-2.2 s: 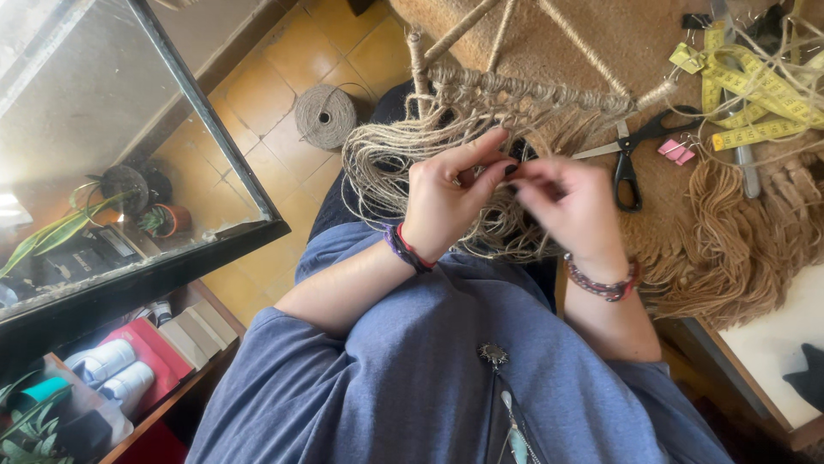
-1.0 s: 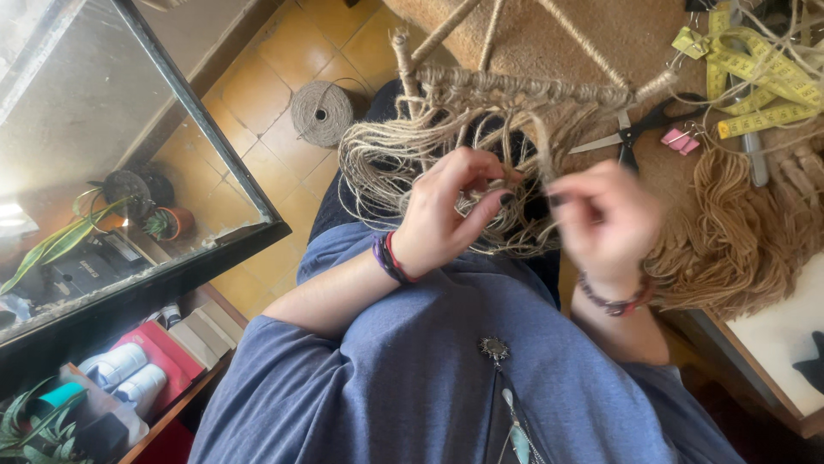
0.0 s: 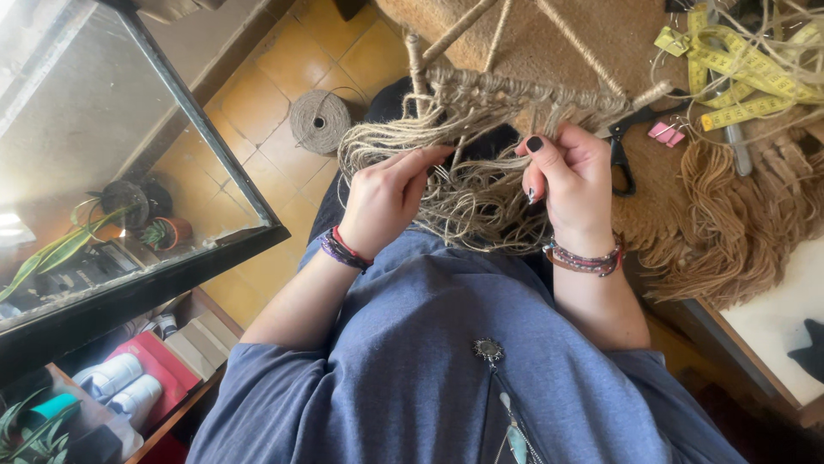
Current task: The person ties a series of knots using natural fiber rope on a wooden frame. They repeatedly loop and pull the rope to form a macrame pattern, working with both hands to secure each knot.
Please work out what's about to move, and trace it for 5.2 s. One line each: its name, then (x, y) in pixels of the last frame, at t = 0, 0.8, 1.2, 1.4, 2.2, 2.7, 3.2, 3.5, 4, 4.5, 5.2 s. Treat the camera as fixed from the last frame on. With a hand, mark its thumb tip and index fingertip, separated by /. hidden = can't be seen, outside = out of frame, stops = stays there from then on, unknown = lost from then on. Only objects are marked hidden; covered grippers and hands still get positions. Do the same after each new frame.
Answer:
jute macrame cords: (476, 161) (501, 138) (497, 133) (497, 133) (490, 130) (494, 146) (501, 141) stops
left hand: (420, 172)/(446, 158) (527, 122)/(542, 130) (530, 117)/(541, 121) (533, 120)/(538, 119) (523, 120)/(530, 109) (502, 121)/(515, 114) (512, 133)/(525, 122) (514, 126)/(527, 109) (505, 127)/(515, 107) (526, 143)/(523, 136) (508, 142)/(506, 145)
right hand: (533, 136)/(520, 149) (535, 158)/(525, 175) (531, 150)/(528, 176) (531, 147)/(529, 177) (526, 123)/(532, 122) (558, 121)/(557, 128) (547, 123)/(546, 133) (533, 158)/(529, 158) (541, 130)/(535, 121) (539, 126)/(537, 126) (544, 135)/(542, 137)

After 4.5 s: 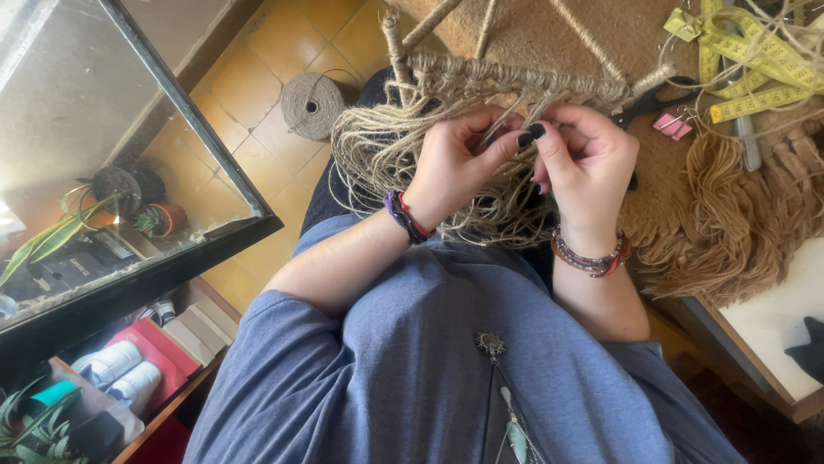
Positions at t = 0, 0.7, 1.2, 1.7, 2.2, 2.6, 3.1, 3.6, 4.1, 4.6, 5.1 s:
jute macrame cords: (496, 129) (499, 131) (506, 133) (506, 135) (500, 140) (502, 134) (493, 141) (492, 136) (497, 137) (494, 149) (466, 166)
left hand: (524, 138)/(521, 130) (505, 137)/(502, 140) (496, 147)/(508, 130) (508, 168)/(510, 155) (492, 171)/(495, 152) (501, 166)/(515, 159) (484, 158)/(516, 171) (487, 161)/(504, 163) (499, 178)/(498, 180) (471, 185)/(474, 198) (287, 184)/(286, 212)
right hand: (538, 120)/(536, 119) (543, 128)/(541, 131) (558, 175)/(567, 170) (513, 148)/(516, 148) (516, 150)/(525, 159) (508, 165)/(509, 175) (583, 183)/(566, 202) (508, 202)/(497, 209) (509, 181)/(492, 159) (530, 160)/(527, 153) (539, 150)/(536, 141)

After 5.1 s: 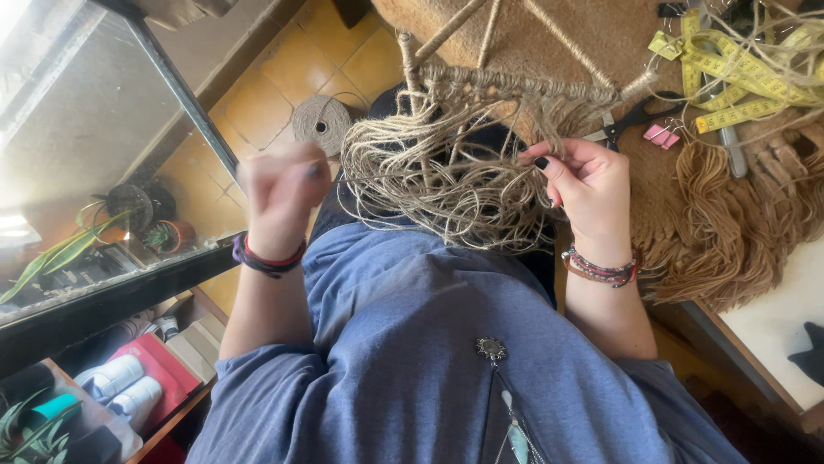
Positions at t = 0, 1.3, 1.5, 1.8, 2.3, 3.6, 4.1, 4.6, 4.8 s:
jute macrame cords: (470, 168) (480, 160) (475, 174) (490, 153) (490, 145) (481, 160) stops
left hand: (305, 179)/(302, 208) (481, 197)/(467, 200) (404, 217)/(400, 231) (480, 200)/(474, 175) (504, 192)/(503, 173) (460, 159)/(440, 117) (478, 187)/(474, 186) (488, 207)/(497, 199) (487, 205)/(495, 202)
right hand: (538, 156)/(534, 148) (520, 172)/(516, 162) (526, 168)/(522, 158) (511, 183)/(507, 168) (489, 213)/(502, 215) (650, 116)/(643, 132) (579, 189)/(571, 191) (507, 208)/(504, 213) (496, 223)/(490, 219)

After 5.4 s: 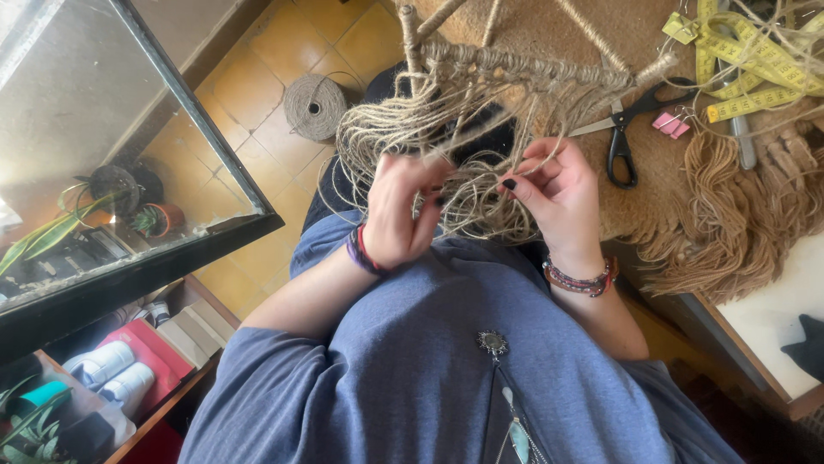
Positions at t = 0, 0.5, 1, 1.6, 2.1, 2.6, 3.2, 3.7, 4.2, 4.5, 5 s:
jute macrame cords: (479, 161) (497, 152) (505, 145) (509, 141) (495, 156) (495, 141) (491, 138) (496, 137) (503, 141) (495, 141) (491, 143)
left hand: (442, 188)/(453, 166) (485, 182)/(464, 187) (508, 198)/(499, 180) (514, 167)/(501, 167) (465, 135)/(475, 160) (492, 149)/(495, 177) (493, 154)/(495, 183) (505, 157)/(505, 181) (485, 166)/(498, 161) (495, 179)/(489, 170) (487, 159)/(461, 103)
right hand: (508, 175)/(527, 158) (524, 174)/(524, 170) (518, 193)/(513, 190) (529, 170)/(534, 171) (582, 209)/(567, 235) (509, 190)/(503, 190) (502, 200)/(499, 198) (500, 194)/(505, 188) (483, 198)/(483, 201) (481, 210)/(494, 205) (599, 122)/(594, 122)

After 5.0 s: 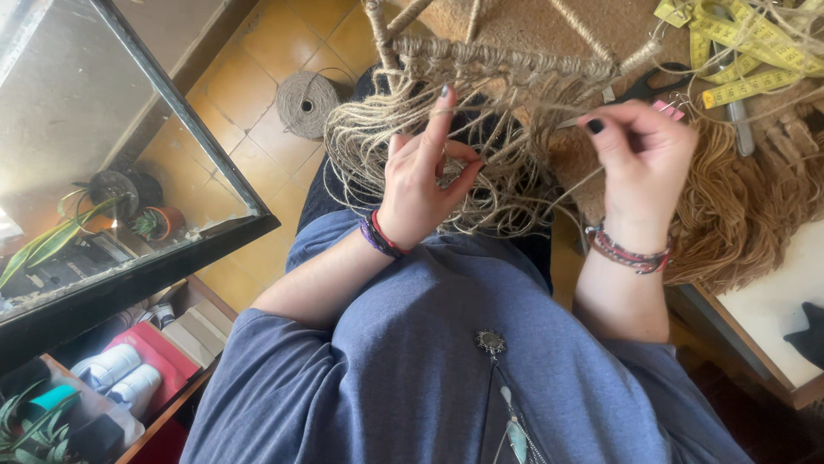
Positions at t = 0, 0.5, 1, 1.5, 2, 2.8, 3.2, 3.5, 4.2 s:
jute macrame cords: (479, 139) (473, 143) (481, 137) (473, 140) (473, 143) (501, 133) (503, 122) (500, 125) (491, 125)
left hand: (477, 155)/(445, 100) (433, 136)/(421, 82) (466, 180)/(476, 142) (475, 209)/(493, 208) (449, 196)/(459, 162) (517, 128)/(531, 92) (535, 132)/(535, 129) (507, 137)/(515, 155) (491, 129)/(494, 136)
right hand: (590, 114)/(585, 114) (682, 71)/(670, 83) (610, 168)/(594, 174) (522, 114)/(516, 96) (541, 133)/(534, 146) (543, 168)/(531, 174) (559, 135)/(553, 133) (537, 134)/(534, 139) (552, 148)/(538, 119)

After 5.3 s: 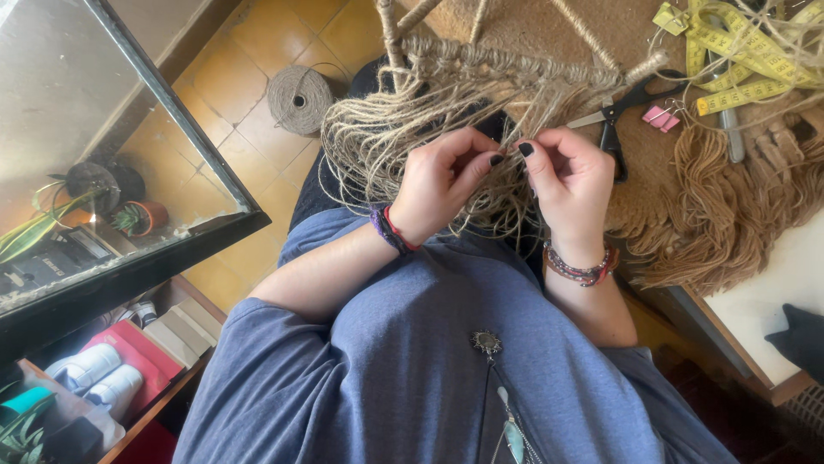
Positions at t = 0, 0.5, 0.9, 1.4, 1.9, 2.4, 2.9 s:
left hand: (495, 154)/(497, 152) (506, 163)/(516, 157) (503, 160)/(513, 155) (508, 168)/(518, 165) (486, 159)/(522, 170) (501, 163)/(522, 156) (505, 166)/(510, 172)
right hand: (528, 136)/(526, 151) (506, 166)/(505, 170) (521, 165)/(519, 179) (518, 167)/(516, 178) (552, 180)/(541, 194) (521, 210)/(514, 210) (525, 170)/(509, 148)

